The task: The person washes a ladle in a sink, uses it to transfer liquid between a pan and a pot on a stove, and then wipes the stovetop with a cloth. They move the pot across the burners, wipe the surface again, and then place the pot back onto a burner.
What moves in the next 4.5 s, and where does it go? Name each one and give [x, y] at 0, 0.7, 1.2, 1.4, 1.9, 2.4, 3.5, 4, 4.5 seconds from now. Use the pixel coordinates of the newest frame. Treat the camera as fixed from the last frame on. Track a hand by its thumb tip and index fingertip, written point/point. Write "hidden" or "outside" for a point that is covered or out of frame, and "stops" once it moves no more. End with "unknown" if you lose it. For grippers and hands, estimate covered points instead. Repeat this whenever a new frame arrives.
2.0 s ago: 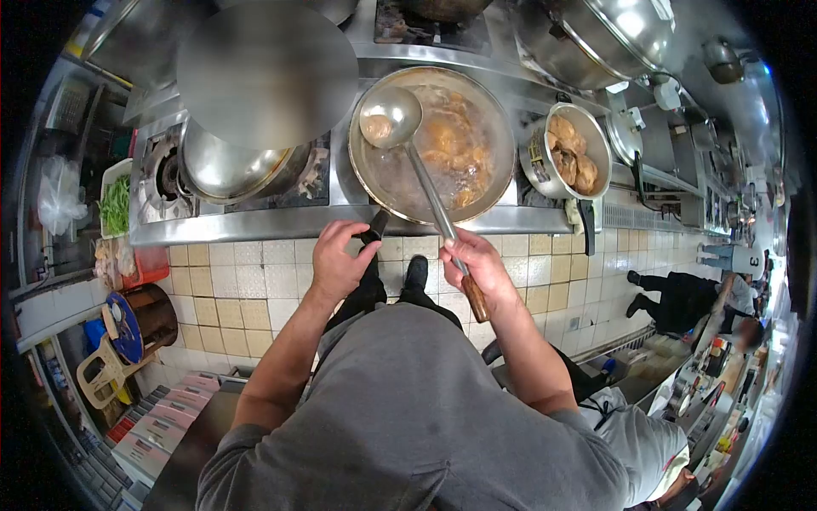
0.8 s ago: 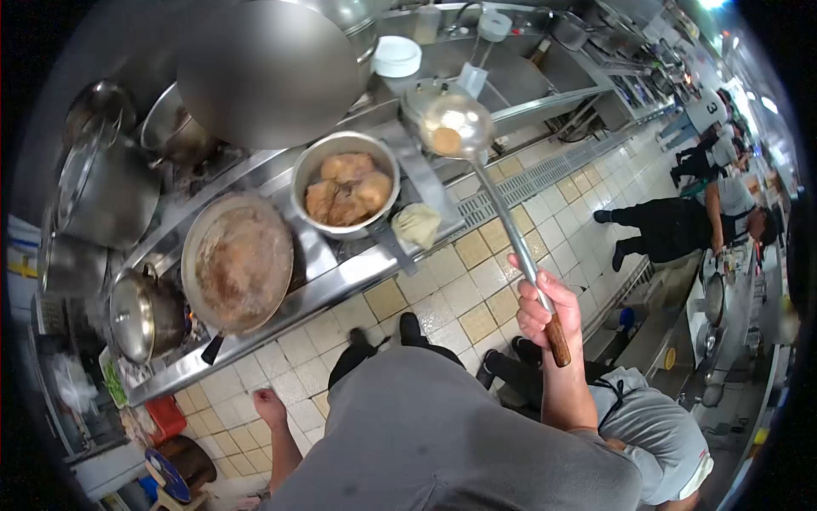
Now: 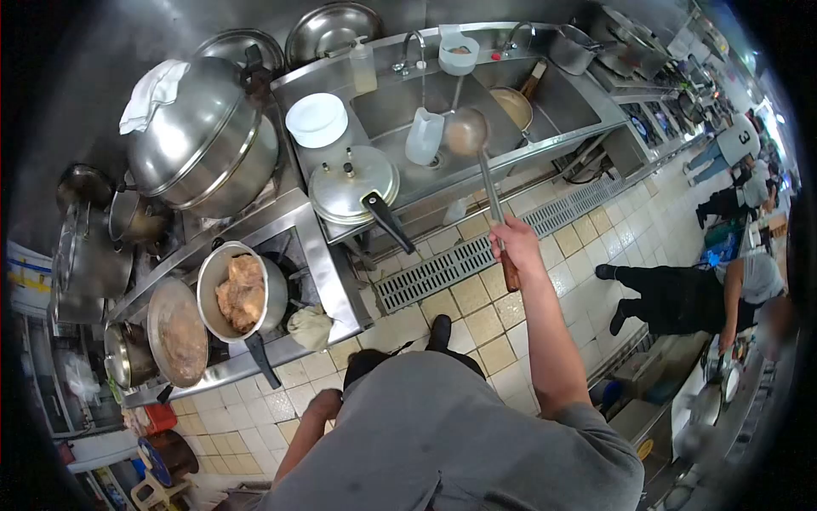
steel ladle with wooden handle: [489, 185] [516, 122] [504, 112] [489, 103] [467, 93] [457, 105] [467, 105] [478, 115] [466, 100]
left hand: [345, 401]/[342, 398] [433, 121]/[419, 115] [423, 140]/[410, 145] [407, 132]/[393, 128] [385, 63]/[391, 71] [417, 89]/[419, 91] [427, 111]/[424, 119] [443, 124]/[441, 124] [434, 123]/[439, 123]
right hand: [493, 222]/[492, 227] [535, 154]/[532, 152] [524, 129]/[522, 134] [509, 118]/[510, 124] [484, 104]/[485, 109] [466, 113]/[468, 118] [516, 128]/[495, 114] [524, 126]/[507, 115] [491, 118]/[484, 114]

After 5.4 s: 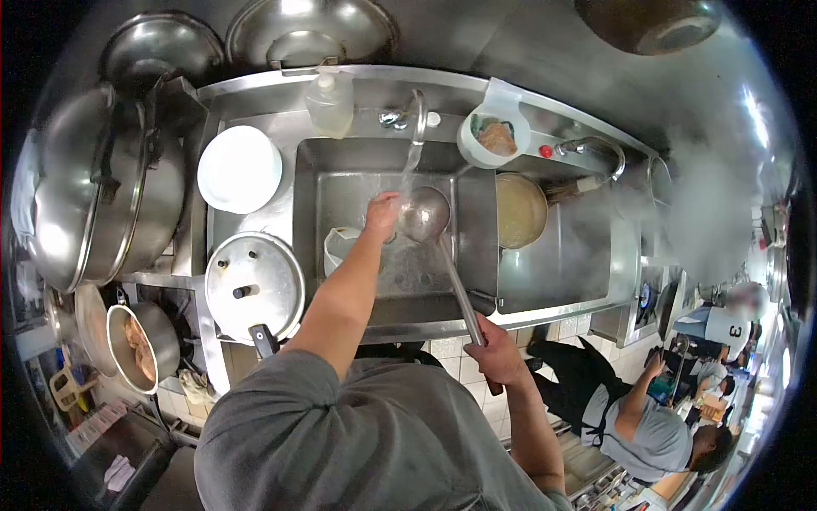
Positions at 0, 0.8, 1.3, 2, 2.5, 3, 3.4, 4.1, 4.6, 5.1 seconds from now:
steel ladle with wooden handle: [451, 271] [466, 272] [440, 266] [456, 267] [458, 267] [459, 276] [444, 274] [501, 334] [441, 375] [221, 461]
left hand: [406, 197]/[404, 198] [418, 220]/[418, 220] [410, 217]/[411, 216] [430, 221]/[425, 214] [428, 213]/[428, 209] [408, 206]/[409, 207] [388, 108]/[386, 122] [402, 272]/[403, 259] [250, 449]/[256, 445] [233, 452]/[237, 449]
right hand: [471, 345]/[469, 310] [465, 340]/[471, 307] [445, 328]/[455, 294] [457, 335]/[467, 301] [460, 340]/[471, 304] [472, 350]/[478, 315] [467, 337]/[466, 305] [470, 395]/[477, 399] [431, 427]/[436, 426] [272, 480]/[275, 478]

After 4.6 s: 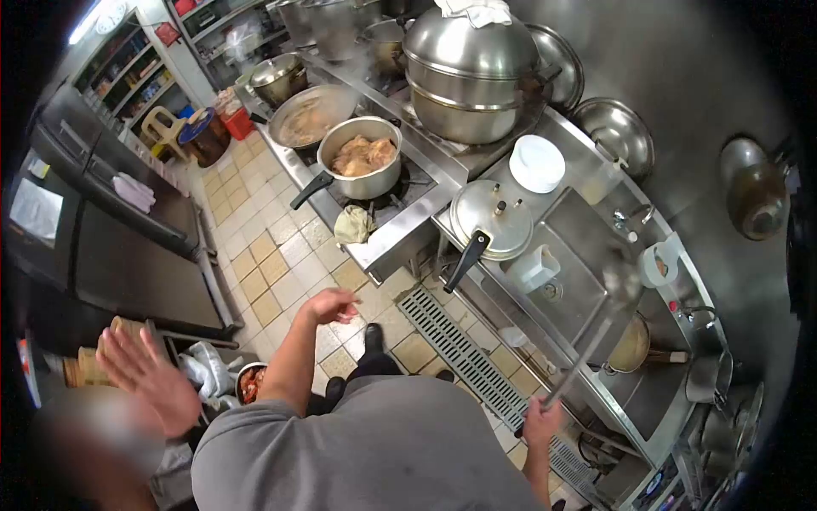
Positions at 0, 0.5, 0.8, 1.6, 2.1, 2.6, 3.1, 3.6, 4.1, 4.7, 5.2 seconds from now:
steel ladle with wooden handle: [590, 342] [336, 263] [313, 121] [293, 118] [264, 118] [256, 110] [252, 107] [259, 107] [263, 113] [258, 110] [256, 109]
pressure cooker pot with meat: [361, 157] [361, 157] [361, 157] [361, 157] [361, 157] [361, 157] [361, 157] [361, 157] [355, 152] [348, 150] [345, 146]
left hand: [354, 293]/[358, 298] [274, 300]/[277, 304] [245, 262]/[246, 265] [207, 296]/[209, 298] [200, 165]/[201, 163] [238, 121]/[242, 113] [246, 112]/[250, 105] [240, 128]/[255, 135] [274, 155]/[285, 171] [266, 156]/[277, 172] [234, 183]/[233, 185]
right hand: [534, 396]/[538, 398] [380, 313]/[388, 314] [315, 184]/[323, 175] [290, 130]/[291, 133] [258, 133]/[260, 136] [246, 127]/[244, 131] [239, 124]/[240, 126] [245, 124]/[247, 127] [249, 131]/[253, 132] [246, 125]/[251, 128] [238, 130]/[244, 129]

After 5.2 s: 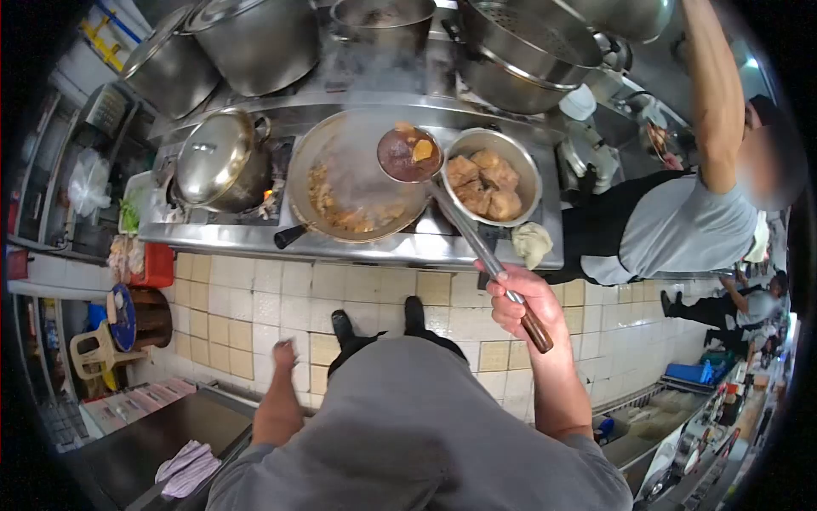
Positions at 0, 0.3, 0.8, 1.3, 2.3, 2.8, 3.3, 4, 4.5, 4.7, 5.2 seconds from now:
steel ladle with wooden handle: [454, 217] [509, 227] [537, 233] [454, 196] [413, 185] [391, 207] [357, 233] [376, 227] [392, 223] [405, 221] [508, 219]
left hand: [293, 336]/[294, 338] [276, 358]/[277, 360] [289, 259]/[274, 241] [286, 245]/[271, 228] stops
right hand: [504, 271]/[483, 262] [546, 290]/[529, 277] [536, 293]/[533, 282] [487, 284]/[491, 247] [437, 245]/[443, 214] [398, 229]/[397, 228] [391, 260]/[384, 260] [416, 270]/[405, 265] [436, 268]/[421, 262] [455, 270]/[435, 263] [551, 284]/[529, 269]

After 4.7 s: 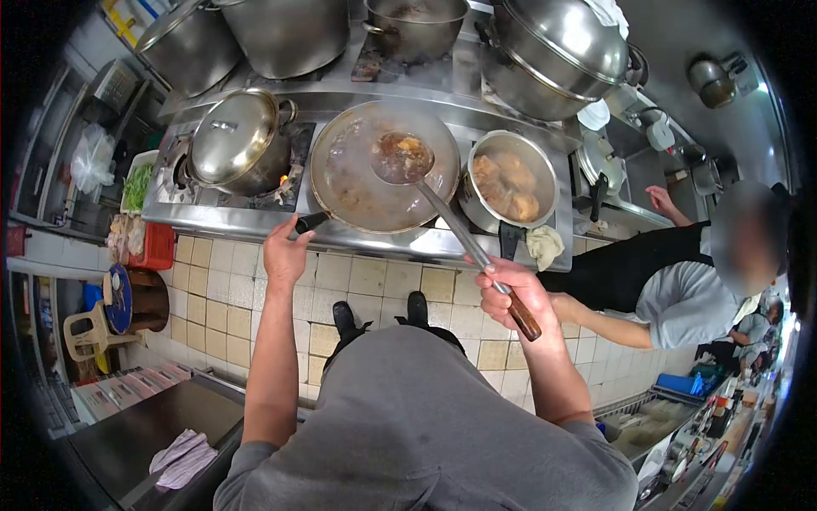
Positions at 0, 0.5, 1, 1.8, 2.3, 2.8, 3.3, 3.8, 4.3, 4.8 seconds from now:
steel ladle with wooden handle: [446, 215] [540, 221] [567, 220] [457, 209] [417, 238] [414, 227] [448, 212] [546, 223] [570, 230] [486, 194]
right hand: [492, 266]/[472, 258] [577, 284]/[557, 269] [560, 295]/[559, 279] [463, 249]/[469, 235] [458, 268]/[445, 270] [458, 267]/[440, 264] [499, 264]/[476, 256] [583, 281]/[563, 267] [570, 291]/[565, 278] [505, 268]/[511, 238]

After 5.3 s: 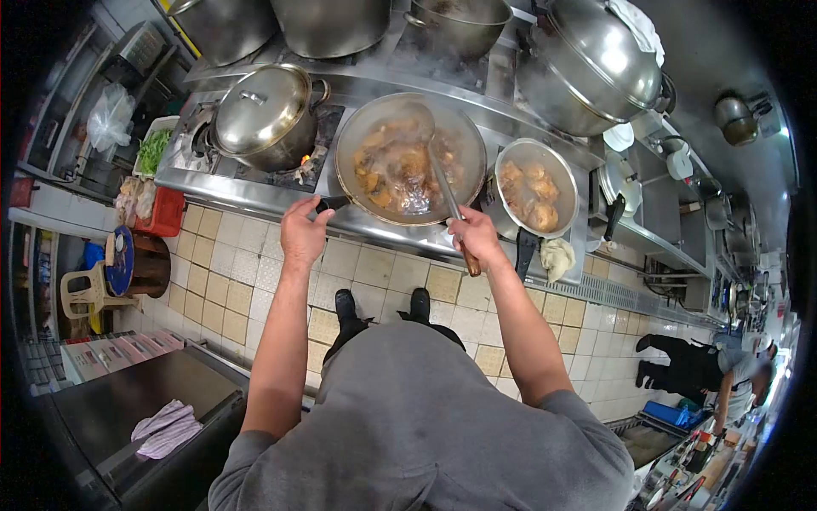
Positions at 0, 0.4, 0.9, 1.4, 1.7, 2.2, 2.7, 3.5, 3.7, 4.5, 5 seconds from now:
steel ladle with wooden handle: [442, 181] [431, 212] [457, 220] [529, 218] [571, 239] [594, 240] [506, 200] [446, 236] [437, 232] [468, 214] [495, 215]
right hand: [449, 220]/[446, 212] [459, 236]/[457, 248] [491, 267]/[480, 263] [569, 284]/[548, 269] [594, 296]/[578, 281] [587, 306]/[587, 289] [516, 266]/[526, 238] [475, 268]/[467, 266] [469, 275]/[468, 280] [500, 267]/[486, 257] [534, 271]/[513, 259]

